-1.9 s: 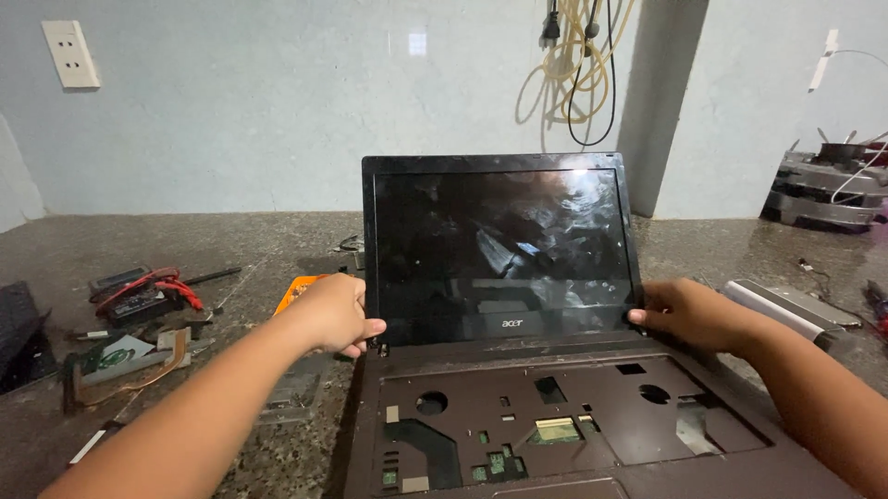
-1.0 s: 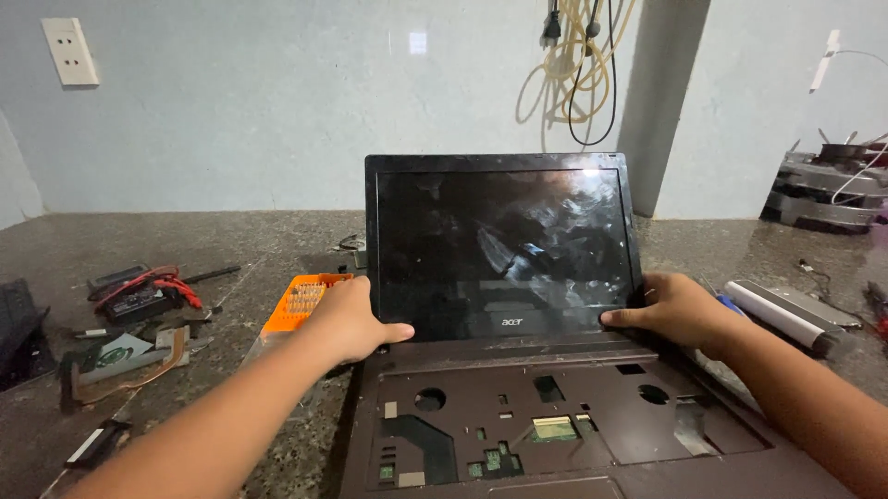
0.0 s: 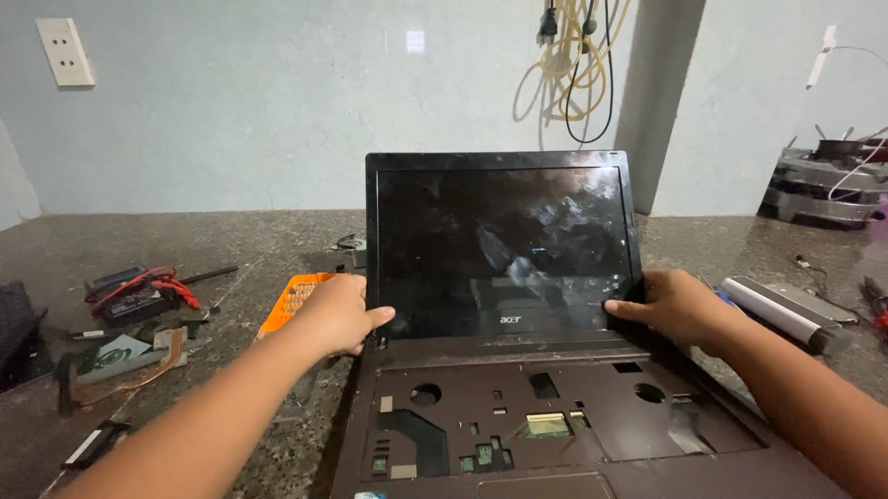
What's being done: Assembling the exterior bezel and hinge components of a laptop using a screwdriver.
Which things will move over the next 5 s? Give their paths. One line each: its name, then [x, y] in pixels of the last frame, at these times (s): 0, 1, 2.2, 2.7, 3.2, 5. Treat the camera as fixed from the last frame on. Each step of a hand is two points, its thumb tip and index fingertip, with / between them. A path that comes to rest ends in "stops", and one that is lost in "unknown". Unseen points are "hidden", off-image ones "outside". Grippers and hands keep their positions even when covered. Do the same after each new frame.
right hand: [605, 306]/[626, 313] [636, 308]/[632, 301] [634, 316]/[623, 308] [626, 314]/[630, 301] [635, 311]/[633, 298] unknown

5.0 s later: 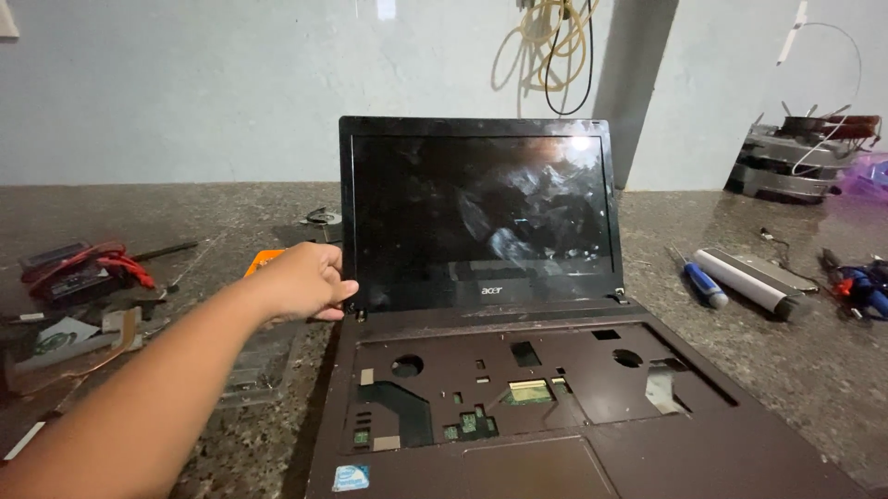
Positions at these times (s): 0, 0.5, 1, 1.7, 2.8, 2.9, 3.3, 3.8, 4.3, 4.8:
left hand: [349, 286]/[345, 284] [351, 285]/[346, 284] [348, 285]/[343, 283] [349, 291]/[343, 292] [345, 295]/[334, 299] [345, 296]/[330, 297] [360, 300]/[344, 265] [364, 305]/[357, 272] [362, 307]/[352, 260] [363, 306]/[356, 284]

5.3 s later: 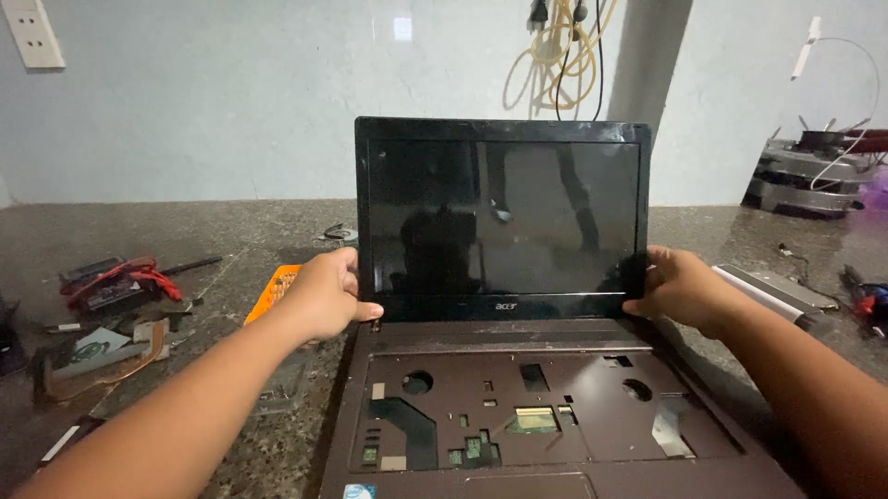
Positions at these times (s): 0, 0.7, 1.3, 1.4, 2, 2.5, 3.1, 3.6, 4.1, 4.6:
left hand: [377, 314]/[376, 282] [377, 300]/[352, 286] [374, 292]/[357, 295] [374, 292]/[360, 295] [353, 296]/[350, 310] [351, 297]/[351, 311] [356, 302]/[370, 303] [354, 290]/[359, 303] [324, 295]/[356, 289] [369, 299]/[373, 294]
right hand: [631, 310]/[616, 276] [624, 302]/[636, 281] [613, 293]/[640, 268] [615, 291]/[630, 266] [618, 291]/[618, 281] [618, 291]/[624, 271] [639, 288]/[626, 272] [635, 291]/[631, 285] [680, 309]/[631, 289] [669, 294]/[633, 271]

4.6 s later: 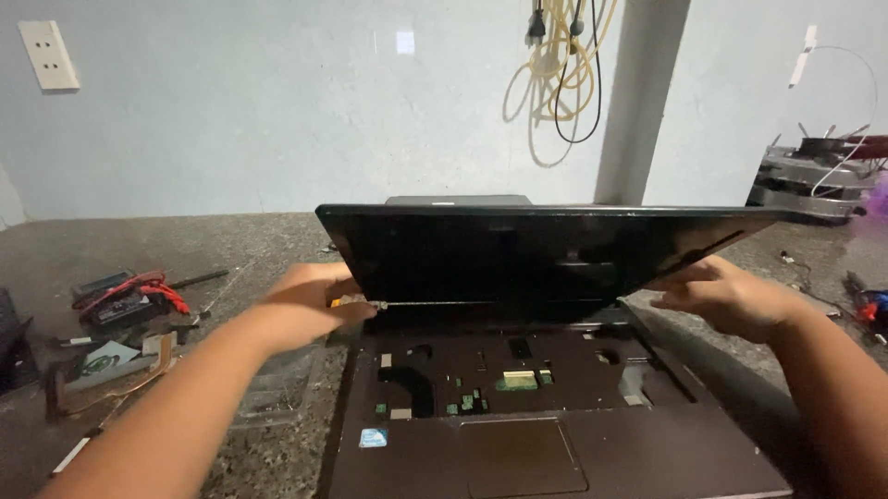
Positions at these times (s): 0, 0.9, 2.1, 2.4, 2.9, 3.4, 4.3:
dark brown Acer laptop without keyboard: [504, 327] [507, 325] [503, 325] [502, 324] [509, 315] [573, 327] [584, 330]
left hand: [374, 309]/[378, 304] [352, 218]/[363, 215] [368, 297]/[362, 315] [369, 296]/[368, 309] [377, 315]/[375, 322] [433, 363]/[448, 313] [466, 349]/[429, 350]
right hand: [671, 302]/[635, 280] [779, 222]/[737, 202] [632, 235]/[632, 210] [638, 243]/[644, 212] [665, 223]/[683, 192] [713, 211]/[742, 139] [703, 237]/[728, 155]

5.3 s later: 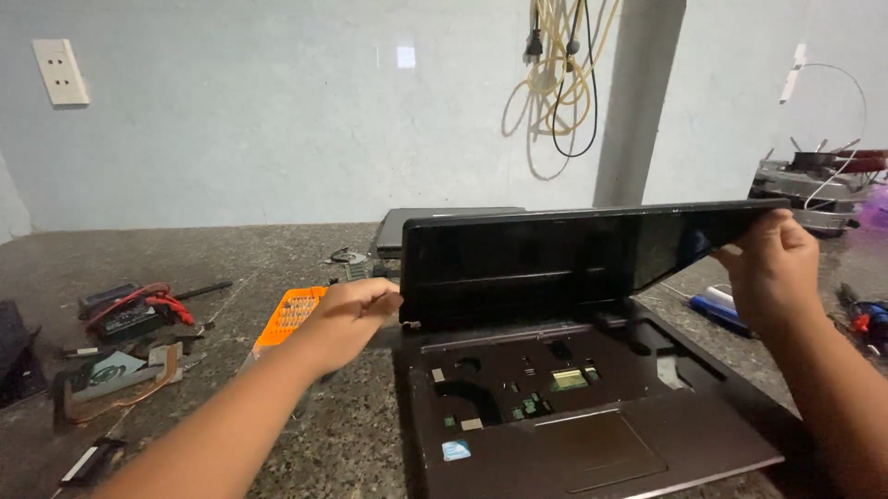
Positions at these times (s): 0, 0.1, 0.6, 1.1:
left hand: [406, 289]/[383, 325] [405, 287]/[391, 326] [407, 289]/[380, 322] [408, 265]/[391, 316]
right hand: [777, 205]/[757, 255] [778, 206]/[767, 259] [765, 238]/[706, 274] [676, 263]/[678, 251]

